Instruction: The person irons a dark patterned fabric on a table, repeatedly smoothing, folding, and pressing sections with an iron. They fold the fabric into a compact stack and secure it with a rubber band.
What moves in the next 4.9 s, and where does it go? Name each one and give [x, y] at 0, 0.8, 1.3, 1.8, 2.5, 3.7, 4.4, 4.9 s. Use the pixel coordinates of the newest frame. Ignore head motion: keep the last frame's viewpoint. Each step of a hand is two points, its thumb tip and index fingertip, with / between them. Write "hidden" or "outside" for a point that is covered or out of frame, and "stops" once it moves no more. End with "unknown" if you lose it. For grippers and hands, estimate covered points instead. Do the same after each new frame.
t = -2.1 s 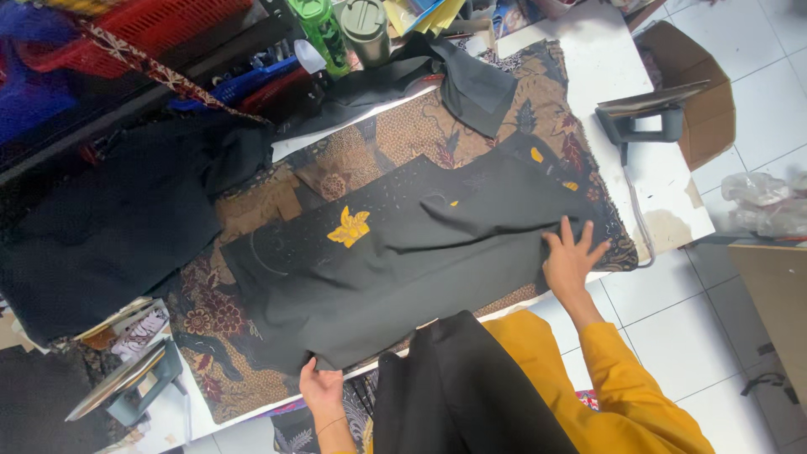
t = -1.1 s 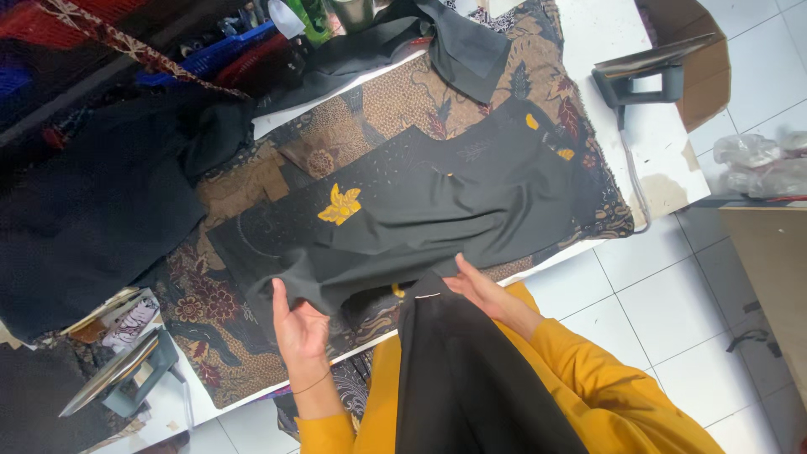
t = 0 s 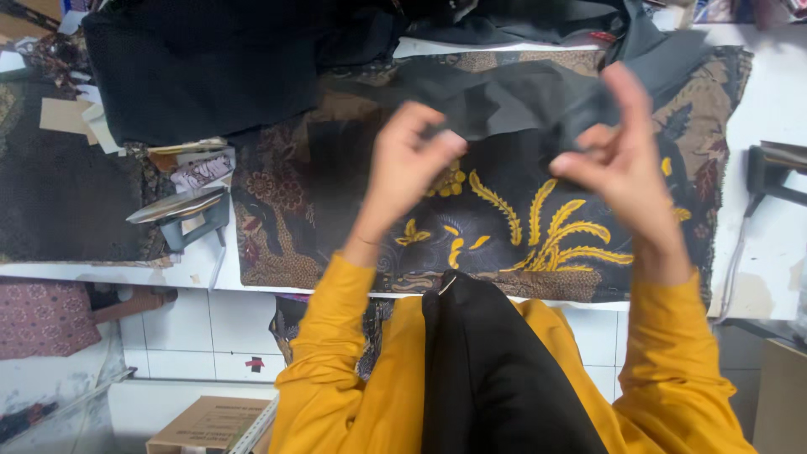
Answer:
plain black fabric piece: [517, 101] [594, 183] [522, 144] [523, 146] [530, 61] [509, 110] [473, 66] [459, 77]
left hand: [452, 148]/[437, 134] [367, 134]/[363, 133] [480, 201]/[476, 152] [498, 156]/[526, 175] [298, 33]/[311, 18] [242, 64]/[243, 56] [350, 22]/[347, 16] outside
right hand: [567, 176]/[615, 95] [662, 175]/[662, 172] [532, 158]/[545, 133] [616, 138]/[618, 124] outside unknown

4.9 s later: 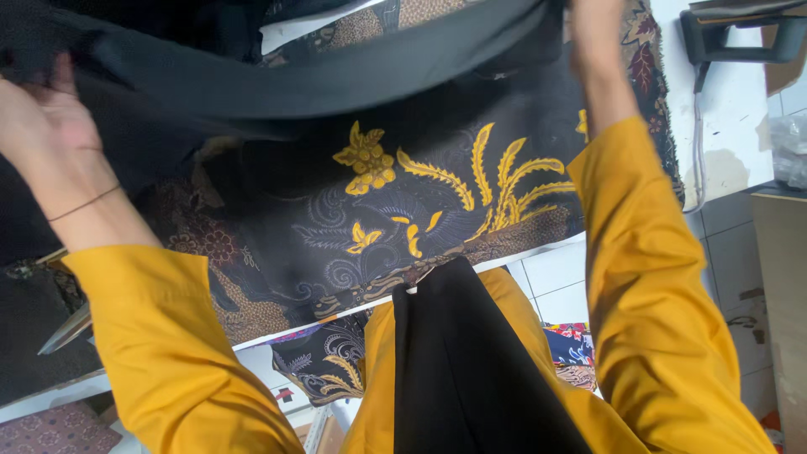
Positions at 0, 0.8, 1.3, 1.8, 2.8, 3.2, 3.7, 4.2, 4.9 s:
plain black fabric piece: [328, 76] [435, 122] [425, 160] [422, 157] [442, 156] [412, 149] [410, 151] [421, 155] [421, 155]
left hand: [14, 33]/outside [209, 197]/[202, 196] [271, 240]/[262, 246] [311, 209]/[286, 189] [310, 164]/[277, 145] [306, 210]/[274, 187] [253, 232]/[217, 225] [294, 158]/[266, 131] [393, 231]/[374, 204]
right hand: [533, 6]/[529, 18] [661, 124]/[663, 125] [612, 168]/[613, 169] [611, 134]/[625, 120] [472, 114]/[474, 79] [431, 183]/[428, 142] [429, 190]/[436, 147] [454, 196]/[466, 153] [662, 127]/[716, 113]

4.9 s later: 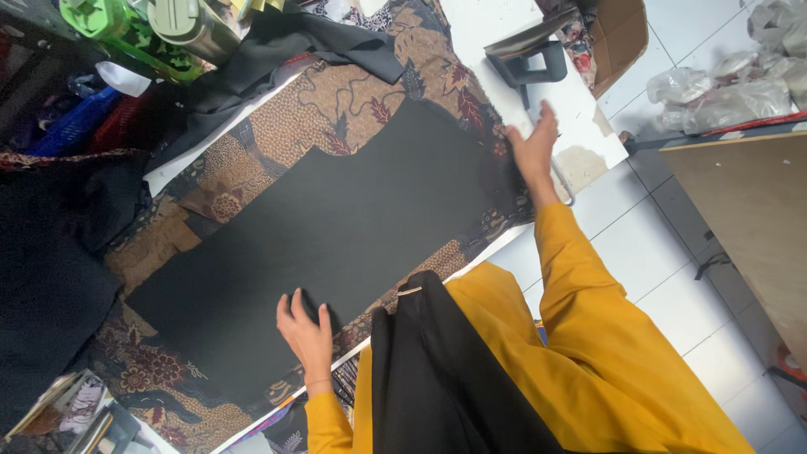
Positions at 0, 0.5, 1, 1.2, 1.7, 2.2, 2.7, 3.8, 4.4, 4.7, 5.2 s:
iron with dark grey handle: [530, 57] [517, 59] [612, 124] [640, 133] [490, 124] [498, 129] [447, 121] [469, 191] [456, 148] [441, 129] [456, 130]
left hand: [325, 308]/[296, 294] [334, 319]/[306, 320] [485, 161]/[455, 114] [485, 158]/[453, 112] [410, 162]/[386, 135] [328, 257]/[293, 243] [329, 258]/[295, 244] [332, 259]/[296, 246] [347, 245]/[325, 235] [498, 206]/[497, 197] [502, 193]/[503, 192]
right hand: [506, 128]/[538, 100] [535, 66]/[544, 57] [625, 128]/[638, 121] [650, 138]/[660, 139] [483, 122]/[507, 113] [491, 119]/[513, 116] [431, 112]/[448, 100] [461, 198]/[473, 185] [453, 153]/[460, 135] [434, 131]/[439, 112] [456, 130]/[462, 114]

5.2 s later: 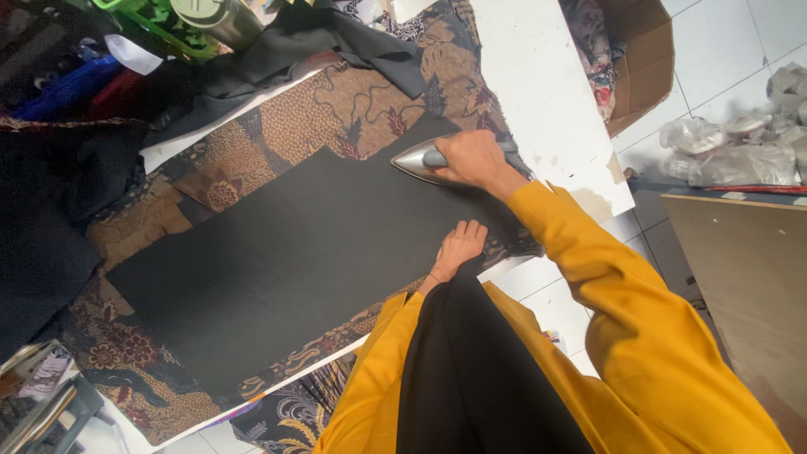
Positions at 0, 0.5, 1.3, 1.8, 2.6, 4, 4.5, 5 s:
plain black fabric piece: [315, 246] [312, 245] [291, 273] [139, 362] [26, 428] hidden hidden hidden
black batik panel with yellow flowers: hidden hidden hidden [271, 249] [168, 382] outside outside outside
iron with dark grey handle: [441, 161] [469, 164] [549, 81] stops
left hand: [476, 236]/[477, 236] [468, 227]/[470, 221] [466, 209]/[460, 206] [209, 259]/[210, 255] [260, 347]/[228, 351] outside [217, 342]/[185, 322] [287, 273]/[262, 243]
right hand: [435, 171]/[444, 156] [467, 161]/[482, 147] [467, 237]/[472, 229] [449, 193]/[463, 148] [213, 302]/[206, 288] [254, 419]/[243, 421] [300, 297]/[285, 272] [328, 260]/[312, 226]

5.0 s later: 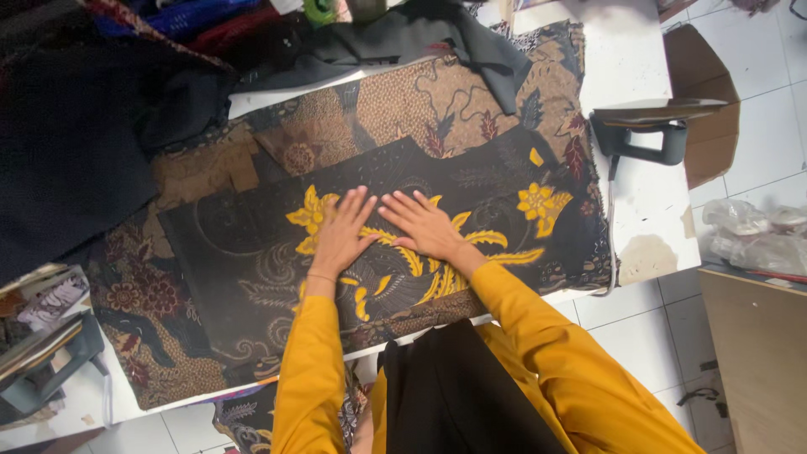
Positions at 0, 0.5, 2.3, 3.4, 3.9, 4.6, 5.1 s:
plain black fabric piece: [422, 35] [416, 32] [268, 32] [394, 310] [384, 234] [433, 205] [447, 219]
left hand: [360, 232]/[348, 195] [359, 174]/[352, 165] outside [181, 355]/[185, 356] [288, 302]/[297, 293] [208, 206]/[174, 192] [180, 212]/[182, 214]
right hand: [410, 226]/[408, 188] [484, 63]/[492, 48] [418, 16]/outside [560, 259]/[568, 251] [390, 172]/[386, 140] [362, 166]/[366, 163] [593, 219]/[576, 220]

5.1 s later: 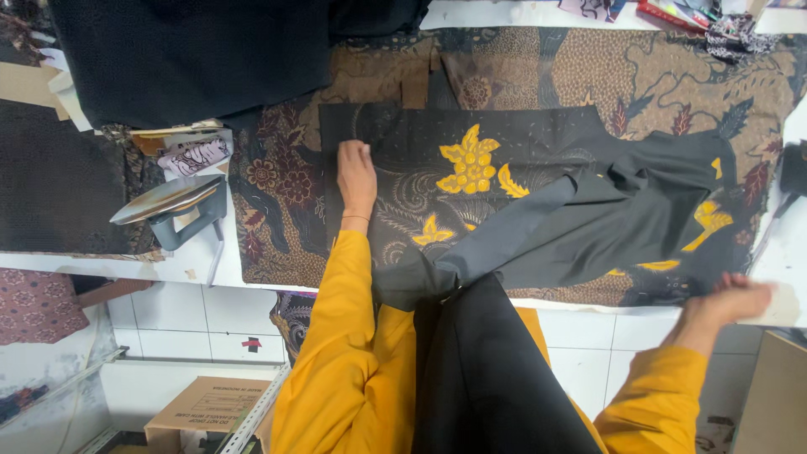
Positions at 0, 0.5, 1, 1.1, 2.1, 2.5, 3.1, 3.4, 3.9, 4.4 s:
plain black fabric piece: [586, 227] [574, 239] [581, 269] [574, 287] [660, 424] [648, 409] [426, 327] [357, 329] [314, 340] [303, 354]
iron with dark grey handle: [794, 170] [794, 170] [794, 170] [794, 170] [794, 170] [794, 170] outside [565, 179] [538, 170] [535, 169]
left hand: [362, 152]/[360, 155] [453, 323]/[455, 315] [531, 352]/[534, 348] [556, 368]/[562, 364] [531, 196]/[524, 158] [578, 370]/[615, 311] [384, 376]/[382, 375] [395, 362]/[383, 360] [285, 365]/[285, 367] [269, 354]/[266, 348]
right hand: [773, 284]/[748, 278] [652, 299]/[654, 275] [689, 349]/[690, 347] [695, 383]/[694, 380] outside outside outside [563, 225]/[589, 214] [505, 204]/[531, 191] [543, 198]/[567, 198]

